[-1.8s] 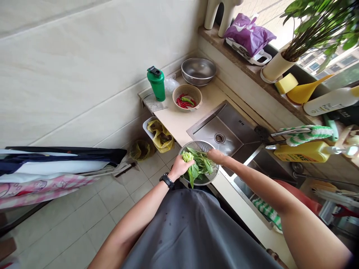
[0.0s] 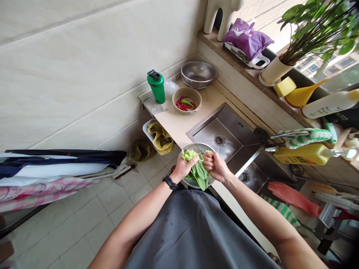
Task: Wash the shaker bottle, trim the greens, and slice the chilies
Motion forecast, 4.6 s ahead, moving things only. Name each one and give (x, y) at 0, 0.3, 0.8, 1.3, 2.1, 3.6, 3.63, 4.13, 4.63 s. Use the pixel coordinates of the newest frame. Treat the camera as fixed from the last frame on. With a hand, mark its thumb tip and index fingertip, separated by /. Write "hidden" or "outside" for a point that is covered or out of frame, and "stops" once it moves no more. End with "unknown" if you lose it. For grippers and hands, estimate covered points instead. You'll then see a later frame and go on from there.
bunch of leafy greens: (196, 166) (193, 165) (180, 168) (189, 166) (193, 164) (191, 167) (192, 167) (201, 167) (194, 165)
left hand: (198, 157)/(197, 160) (194, 159)/(193, 158) (183, 162)/(184, 158) (193, 164)/(191, 167) (199, 162)/(199, 161) (195, 163)/(194, 162) (195, 163)/(194, 162) (206, 167)/(209, 163) (202, 163)/(200, 163)
right hand: (206, 153)/(211, 158) (191, 146)/(193, 151) (181, 137)/(180, 136) (215, 164)/(212, 165) (209, 159)/(209, 161) (214, 167)/(212, 169) (214, 166)/(213, 169) (210, 166)/(209, 169) (204, 161)/(208, 166)

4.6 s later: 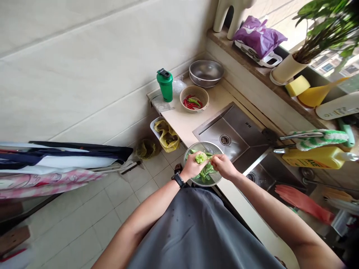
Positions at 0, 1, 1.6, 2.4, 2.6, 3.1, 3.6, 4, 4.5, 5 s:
bunch of leafy greens: (201, 162) (193, 163) (195, 166) (206, 165) (206, 164) (205, 163) (202, 161) (198, 163) (192, 162) (198, 163)
left hand: (209, 161)/(207, 161) (198, 158)/(195, 159) (202, 161)/(198, 161) (207, 165)/(212, 160) (207, 165)/(211, 160) (208, 163)/(211, 158) (208, 155)/(204, 154) (202, 157)/(200, 159) (196, 156)/(193, 155) (204, 161)/(202, 161)
right hand: (211, 159)/(215, 164) (218, 163)/(216, 164) (212, 161)/(211, 159) (213, 163)/(215, 169) (213, 163)/(215, 169) (213, 162)/(216, 168) (214, 154)/(213, 158) (188, 139)/(189, 141) (210, 159)/(210, 159) (214, 168)/(212, 169)

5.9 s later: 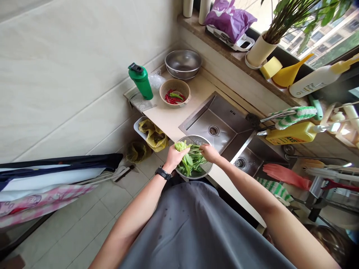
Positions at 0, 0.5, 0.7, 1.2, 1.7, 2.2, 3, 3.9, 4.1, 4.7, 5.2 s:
bunch of leafy greens: (185, 154) (183, 156) (183, 156) (184, 156) (186, 157) (187, 156) (188, 157) (194, 159) (193, 159) (193, 158) (191, 155)
left hand: (191, 149)/(187, 149) (189, 151)/(186, 149) (189, 152)/(186, 151) (190, 153)/(188, 152) (191, 154)/(188, 153) (191, 154)/(189, 152) (192, 155)/(190, 153) (199, 159)/(198, 156) (199, 158)/(197, 154) (200, 157)/(199, 153) (198, 147)/(194, 148)
right hand: (201, 150)/(199, 151) (200, 152)/(199, 152) (201, 153)/(200, 153) (203, 153)/(201, 155) (201, 154)/(201, 155) (202, 154)/(201, 154) (206, 152)/(204, 153) (201, 159)/(203, 163) (200, 155)/(201, 159) (201, 157)/(206, 160) (199, 147)/(205, 151)

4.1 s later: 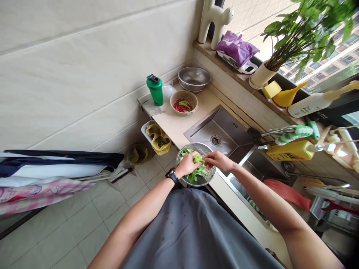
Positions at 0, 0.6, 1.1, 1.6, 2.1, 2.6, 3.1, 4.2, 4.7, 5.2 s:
bunch of leafy greens: (196, 164) (197, 163) (195, 160) (198, 161) (199, 162) (180, 161) (163, 166) (183, 165) (190, 165) (197, 168)
left hand: (202, 163)/(201, 159) (204, 162)/(202, 159) (203, 153)/(198, 153) (205, 158)/(201, 155) (205, 163)/(202, 160) (183, 153)/(180, 154) (164, 156)/(161, 156) (189, 161)/(184, 159) (197, 165)/(195, 161) (197, 170)/(204, 168)
right hand: (203, 161)/(204, 165) (205, 162)/(209, 165) (203, 153)/(208, 158) (213, 147)/(212, 150) (205, 157)/(210, 160) (176, 140)/(179, 142) unknown

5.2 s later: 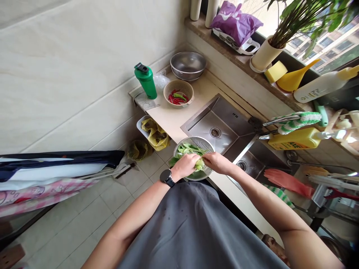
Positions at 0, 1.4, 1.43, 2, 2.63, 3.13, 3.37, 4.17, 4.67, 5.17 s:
left hand: (195, 166)/(202, 163) (200, 149)/(204, 149) (200, 149)/(204, 149) (203, 151)/(207, 148) (189, 166)/(192, 166) (190, 165)/(193, 164) (190, 169)/(195, 162) (195, 169)/(196, 165) (198, 167)/(197, 170) (201, 164)/(199, 165)

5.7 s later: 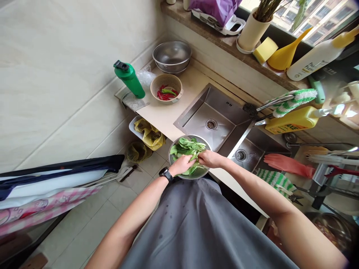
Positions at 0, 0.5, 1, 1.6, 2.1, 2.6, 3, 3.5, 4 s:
left hand: (196, 159)/(192, 164) (194, 152)/(193, 157) (195, 160)/(190, 163) (193, 149)/(193, 152) (198, 154)/(193, 160) unknown
right hand: (199, 160)/(201, 163) (197, 151)/(200, 157) (197, 162)/(198, 162) (199, 148)/(197, 151) (197, 157)/(202, 159) (198, 144)/(201, 151) (196, 151)/(193, 151) (197, 161)/(200, 162) (193, 151)/(199, 153)

